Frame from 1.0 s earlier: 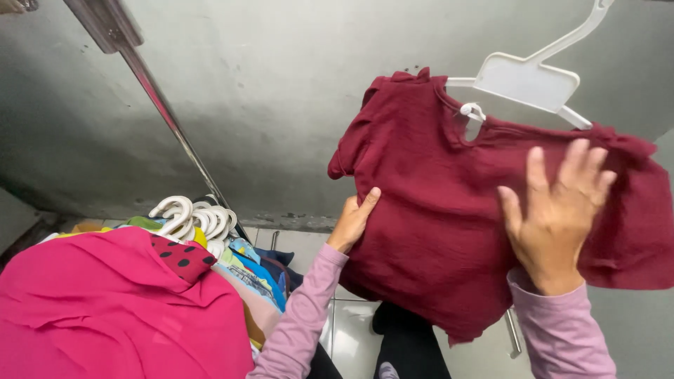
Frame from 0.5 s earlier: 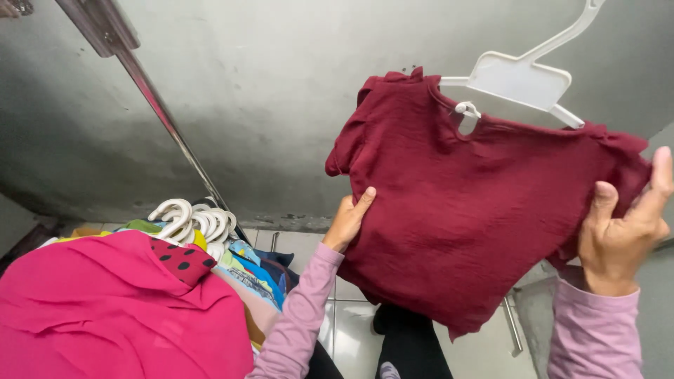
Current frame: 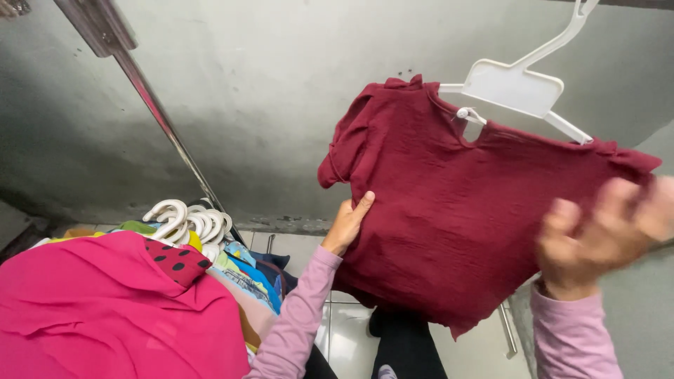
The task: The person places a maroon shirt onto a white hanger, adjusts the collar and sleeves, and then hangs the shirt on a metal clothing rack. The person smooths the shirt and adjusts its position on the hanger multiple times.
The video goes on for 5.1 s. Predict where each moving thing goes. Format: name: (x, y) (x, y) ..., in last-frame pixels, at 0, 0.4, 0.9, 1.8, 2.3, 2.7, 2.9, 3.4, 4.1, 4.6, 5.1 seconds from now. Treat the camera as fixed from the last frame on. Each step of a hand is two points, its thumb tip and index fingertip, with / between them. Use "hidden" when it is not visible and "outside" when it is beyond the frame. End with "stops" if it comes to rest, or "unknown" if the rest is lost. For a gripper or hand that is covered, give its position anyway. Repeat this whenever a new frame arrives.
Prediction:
maroon ruffled shirt: (463, 200) (479, 201) (482, 203) (453, 195) (426, 162) (432, 159) (443, 168) (418, 197) (426, 197) (420, 186) (430, 185)
white plastic hanger: (513, 88) (527, 90) (528, 91) (502, 83) (486, 73) (474, 78) (479, 78) (478, 82) (467, 78) (470, 83) (468, 84)
left hand: (371, 191)/(374, 210) (383, 193)/(385, 214) (385, 195)/(390, 216) (364, 184)/(362, 196) (413, 180)/(411, 148) (400, 174)/(401, 148) (389, 170)/(398, 160) (372, 161)/(383, 150) (362, 147)/(374, 141) (357, 151)/(369, 143) (366, 166)/(375, 158)
right hand: (571, 207)/(614, 195) (412, 192)/(428, 152) (375, 174)/(382, 134) (560, 136)/(592, 106) (481, 228)/(497, 191) (407, 210)/(401, 197) (410, 187)/(412, 170) (499, 149)/(511, 128) (491, 148)/(494, 135) (421, 212)/(422, 198) (411, 194)/(419, 168)

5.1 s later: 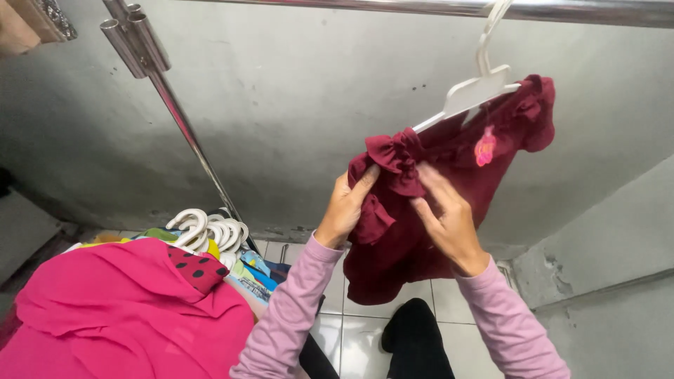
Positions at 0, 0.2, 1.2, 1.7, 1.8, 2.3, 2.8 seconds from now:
maroon ruffled shirt: (437, 189) (433, 190) (651, 237) outside outside outside outside
white plastic hanger: (476, 92) (475, 92) outside outside outside outside outside
left hand: (375, 170)/(384, 162) (395, 203)/(396, 209) outside (463, 11)/(421, 10) (545, 39)/(496, 23) outside outside
right hand: (419, 198)/(427, 173) (437, 183)/(434, 173) outside unknown

